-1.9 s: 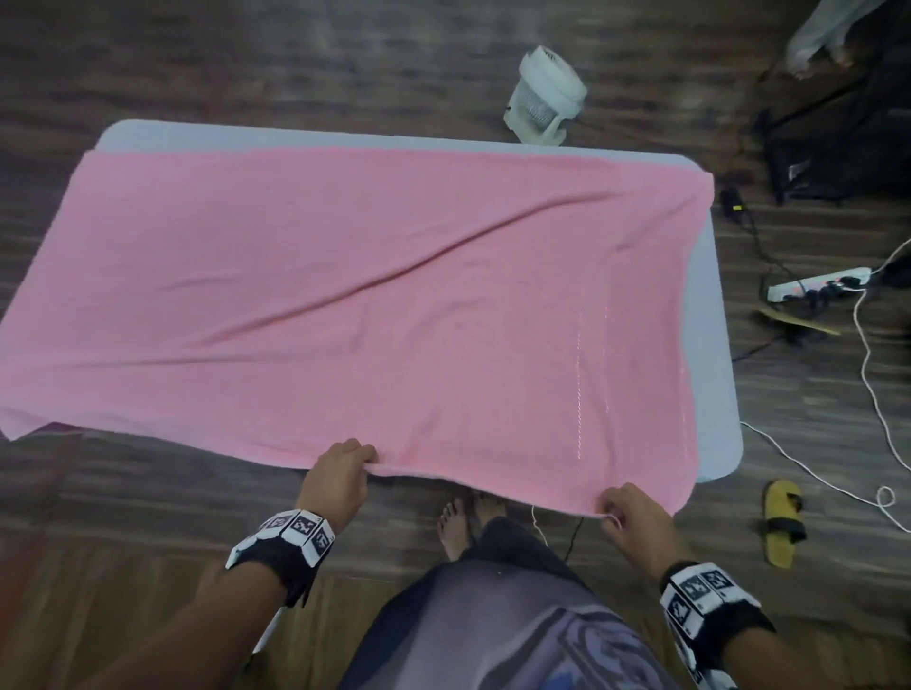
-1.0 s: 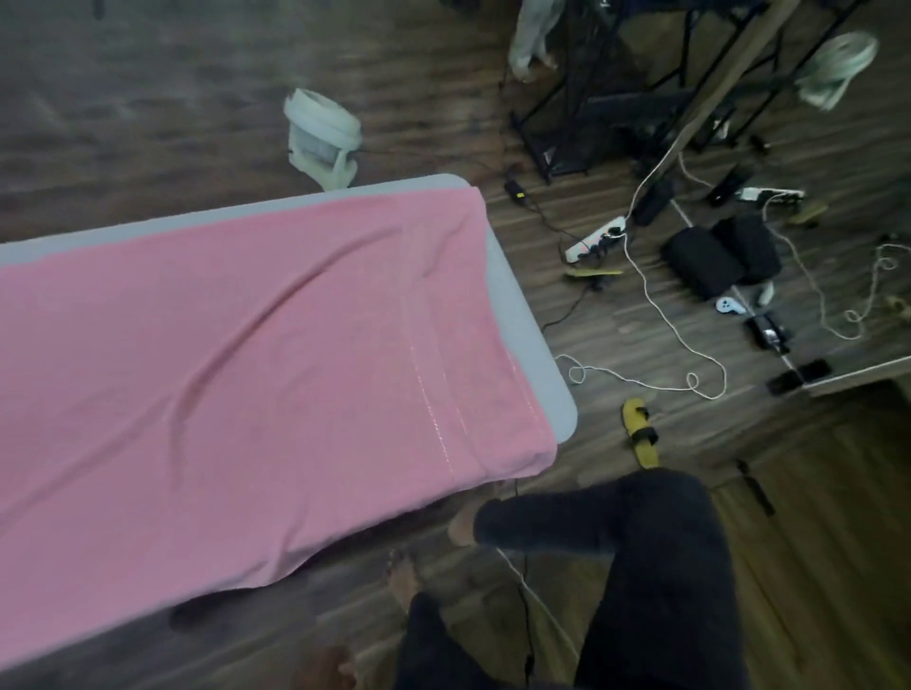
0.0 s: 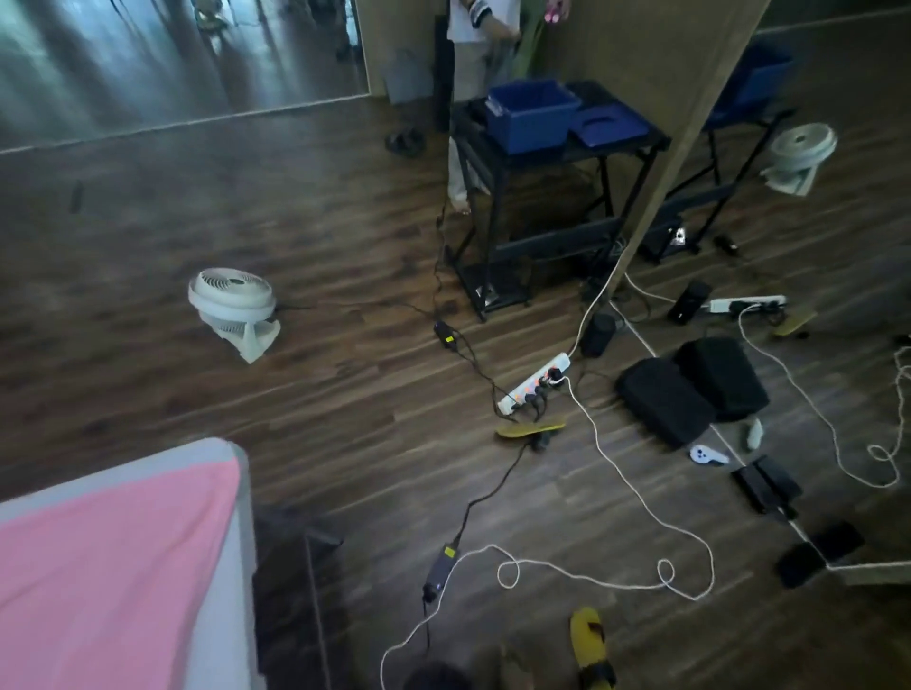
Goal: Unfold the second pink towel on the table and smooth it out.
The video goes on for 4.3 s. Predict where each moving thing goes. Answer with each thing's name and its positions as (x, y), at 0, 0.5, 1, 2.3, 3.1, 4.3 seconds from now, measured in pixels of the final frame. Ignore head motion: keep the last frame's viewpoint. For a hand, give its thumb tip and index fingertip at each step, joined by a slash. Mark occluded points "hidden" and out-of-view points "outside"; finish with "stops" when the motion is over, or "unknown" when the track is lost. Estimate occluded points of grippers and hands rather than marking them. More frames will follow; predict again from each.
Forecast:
large pink towel: (100, 590) (100, 590) (100, 590) (100, 590) outside outside

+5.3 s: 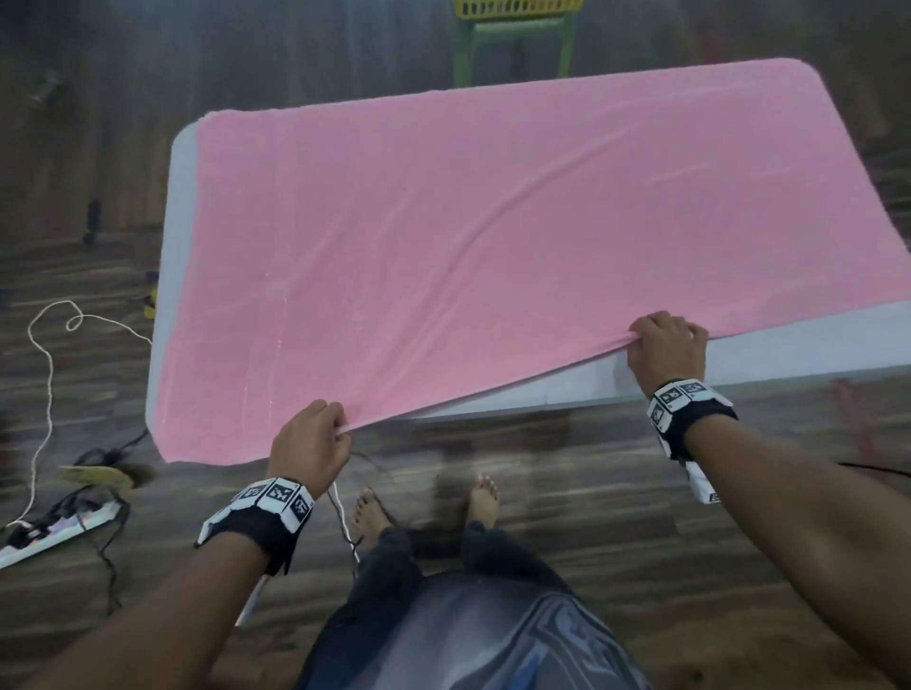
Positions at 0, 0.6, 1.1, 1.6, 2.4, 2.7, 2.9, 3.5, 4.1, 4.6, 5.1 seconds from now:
large pink towel: (520, 242) (523, 237) (534, 252) (527, 264) (557, 230) (659, 218) (671, 218) (666, 210) (663, 214) (660, 213) (674, 211)
left hand: (340, 441)/(337, 434) (345, 441)/(343, 434) (349, 444)/(347, 437) (338, 462)/(350, 443) (651, 429)/(640, 438) (831, 360)/(824, 361) (853, 354)/(830, 335) (842, 328)/(859, 304) (819, 325)/(815, 325) (818, 319)/(802, 318) (834, 315)/(835, 317)
right hand: (641, 345)/(636, 338) (685, 358)/(672, 329) (734, 369)/(713, 347) (765, 394)/(751, 388) (794, 427)/(776, 418) outside/(895, 342) outside/(885, 312) outside/(886, 274) (842, 345)/(839, 324) (845, 322)/(840, 316) (836, 325)/(850, 309)

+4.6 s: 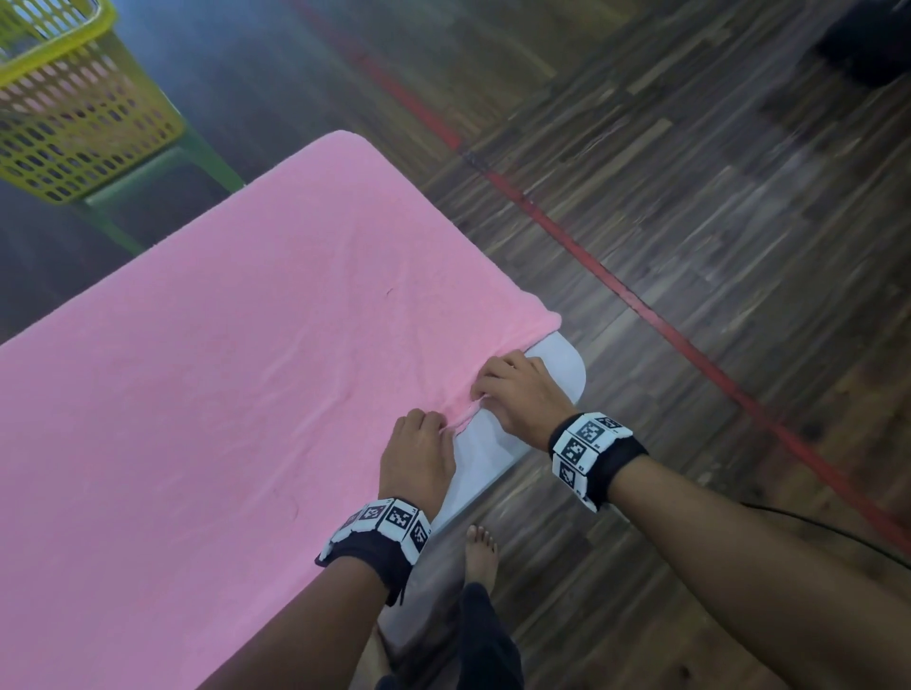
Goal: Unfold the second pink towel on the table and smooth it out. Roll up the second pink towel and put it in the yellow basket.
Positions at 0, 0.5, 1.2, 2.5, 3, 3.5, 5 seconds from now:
large pink towel: (206, 434) (206, 435) (187, 478) (29, 578) stops
left hand: (449, 431)/(444, 428) (449, 432)/(450, 435) (491, 468)/(501, 453) unknown
right hand: (488, 404)/(480, 401) (473, 424)/(475, 399) (588, 402)/(576, 389) unknown

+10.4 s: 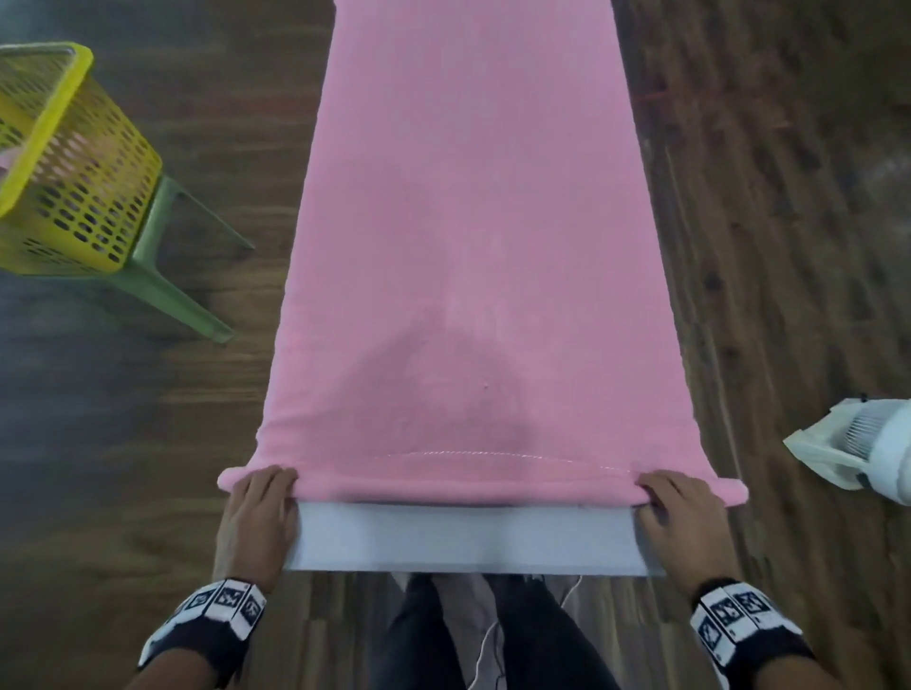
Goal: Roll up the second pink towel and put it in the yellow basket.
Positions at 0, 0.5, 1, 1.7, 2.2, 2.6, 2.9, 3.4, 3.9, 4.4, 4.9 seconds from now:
large pink towel: (477, 235) (471, 222) (471, 194) (472, 204) (470, 252) (471, 251) (469, 238) (470, 222) (475, 201) (474, 177) (472, 235)
left hand: (289, 505)/(290, 485) (293, 471)/(297, 457) (293, 419)/(293, 410) (301, 461)/(310, 445) (285, 525)/(287, 506) (295, 521)/(298, 509) (294, 470)/(294, 465) (305, 433)/(307, 426) (320, 421)/(320, 416) (307, 402)/(324, 379) (308, 488)/(320, 459)
right hand: (644, 511)/(641, 490) (644, 497)/(641, 476) (649, 430)/(646, 419) (645, 457)/(637, 432) (663, 514)/(656, 503) (641, 508)/(639, 491) (646, 475)/(643, 461) (644, 422)/(640, 416) (627, 420)/(620, 405) (618, 399)/(618, 365) (632, 463)/(627, 435)

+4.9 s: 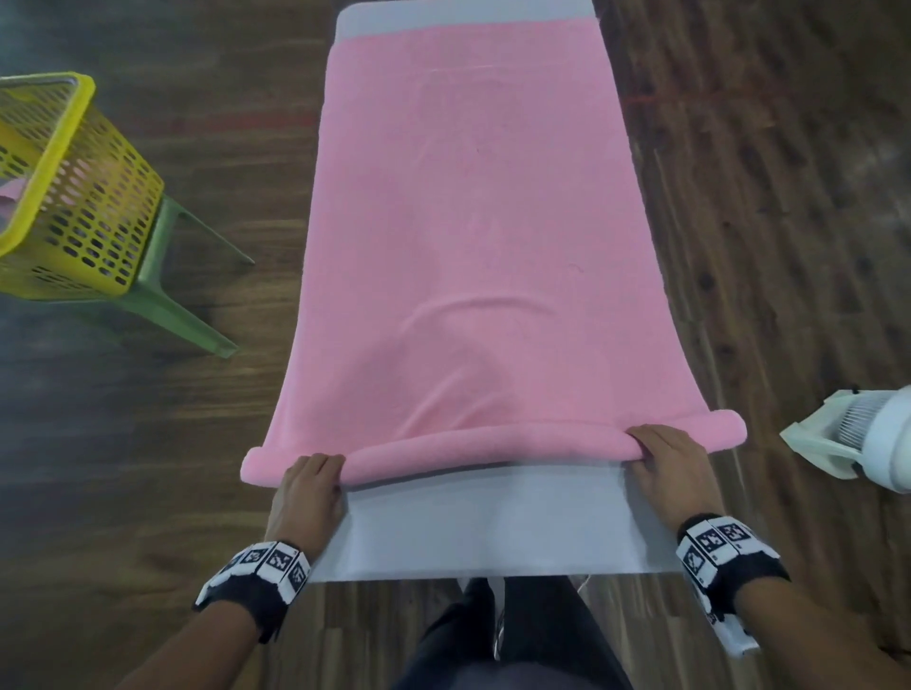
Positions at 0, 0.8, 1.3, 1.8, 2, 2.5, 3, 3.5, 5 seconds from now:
large pink towel: (477, 256) (480, 291) (482, 273) (480, 274) (485, 311) (487, 339) (482, 316) (484, 353) (480, 340)
left hand: (329, 505)/(340, 476) (332, 520)/(338, 492) (329, 486)/(335, 455) (338, 488)/(340, 445) (340, 541)/(342, 497) (326, 520)/(331, 485) (334, 470)/(338, 441) (338, 565)/(344, 516) (345, 457)/(334, 424)
right hand: (637, 468)/(631, 441) (638, 498)/(631, 471) (636, 449)/(627, 425) (628, 450)/(619, 410) (640, 518)/(630, 474) (656, 498)/(638, 470) (642, 446)/(630, 418) (633, 531)/(630, 500) (611, 437)/(617, 406)

